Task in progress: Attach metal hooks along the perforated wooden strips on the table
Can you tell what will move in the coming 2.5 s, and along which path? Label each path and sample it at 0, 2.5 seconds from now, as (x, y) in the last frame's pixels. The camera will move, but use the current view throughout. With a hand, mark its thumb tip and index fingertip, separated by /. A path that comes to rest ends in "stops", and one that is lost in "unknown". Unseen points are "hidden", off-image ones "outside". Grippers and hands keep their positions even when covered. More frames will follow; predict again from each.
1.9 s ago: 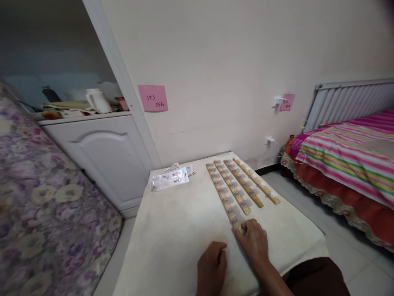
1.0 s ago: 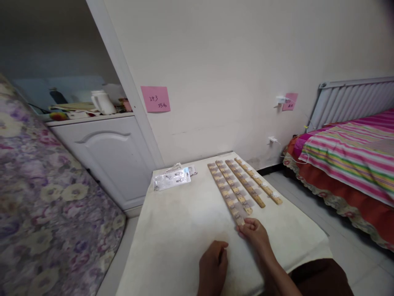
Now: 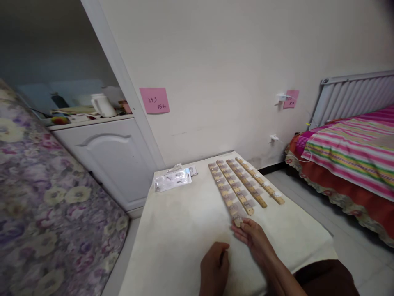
perforated wooden strip: (225, 193) (190, 255)
left hand: (224, 255)/(230, 249) (193, 295)/(187, 267)
right hand: (240, 222)/(241, 221) outside

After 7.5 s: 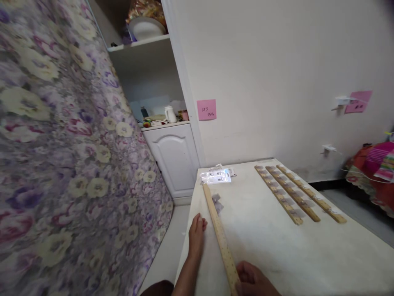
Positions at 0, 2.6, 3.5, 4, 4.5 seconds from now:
perforated wooden strip: (219, 230) (202, 212) (201, 217) stops
perforated wooden strip: (277, 193) (283, 187) (282, 184) (279, 184) (278, 200)
left hand: (200, 218)/(201, 214) (202, 242)/(194, 227) unknown
right hand: (235, 287)/(237, 279) (297, 220)/(306, 219) (292, 213)/(299, 212) (289, 212)/(291, 212) (287, 238)/(287, 239)

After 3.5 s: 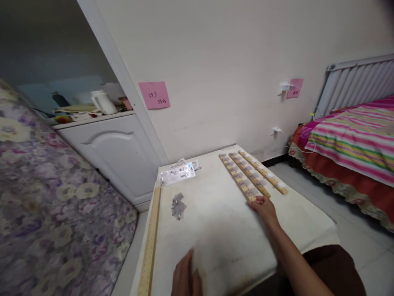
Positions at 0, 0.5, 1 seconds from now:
perforated wooden strip: (237, 177) (234, 179) (230, 201)
right hand: (249, 201)/(255, 198) (246, 201)/(248, 201) (243, 232)/(245, 231)

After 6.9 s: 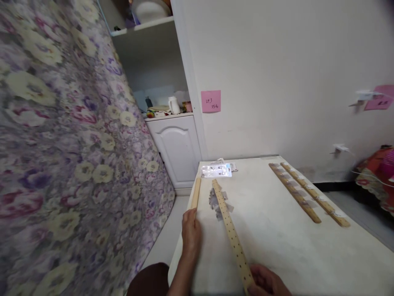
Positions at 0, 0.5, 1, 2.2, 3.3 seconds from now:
perforated wooden strip: (193, 210) (190, 219) (190, 224) (198, 204) (197, 206)
perforated wooden strip: hidden (203, 220) (197, 224) (201, 208) (202, 209)
left hand: (195, 221)/(198, 210) (192, 236)/(190, 219) (190, 234)/(192, 221) (202, 224)/(194, 211) (221, 237)/(220, 222)

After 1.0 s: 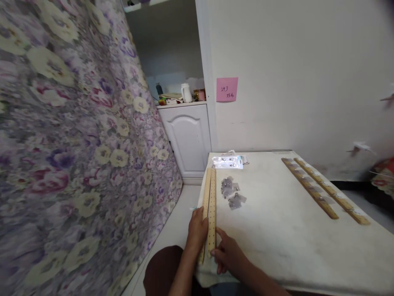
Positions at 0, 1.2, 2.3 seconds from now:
perforated wooden strip: (205, 210) (212, 191) (211, 193)
perforated wooden strip: (212, 210) (215, 196) (216, 196)
perforated wooden strip: (308, 187) (315, 179) (308, 177)
left hand: (204, 218)/(205, 207) (215, 210)/(206, 198) (235, 223)/(234, 209)
right hand: (213, 253)/(213, 229) (337, 215)/(341, 214) (320, 199)/(323, 202)

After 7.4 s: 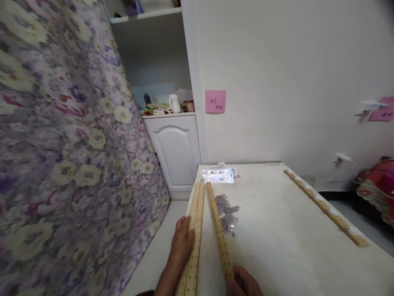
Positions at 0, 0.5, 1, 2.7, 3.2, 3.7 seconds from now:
perforated wooden strip: (191, 226) (185, 224) (186, 223) (249, 205) stops
perforated wooden strip: (198, 230) (191, 228) (193, 228) (247, 209) stops
perforated wooden strip: hidden (202, 227) (201, 228) (254, 211) stops
perforated wooden strip: (321, 205) (321, 205) (321, 205) (326, 193) (317, 194) (311, 201)

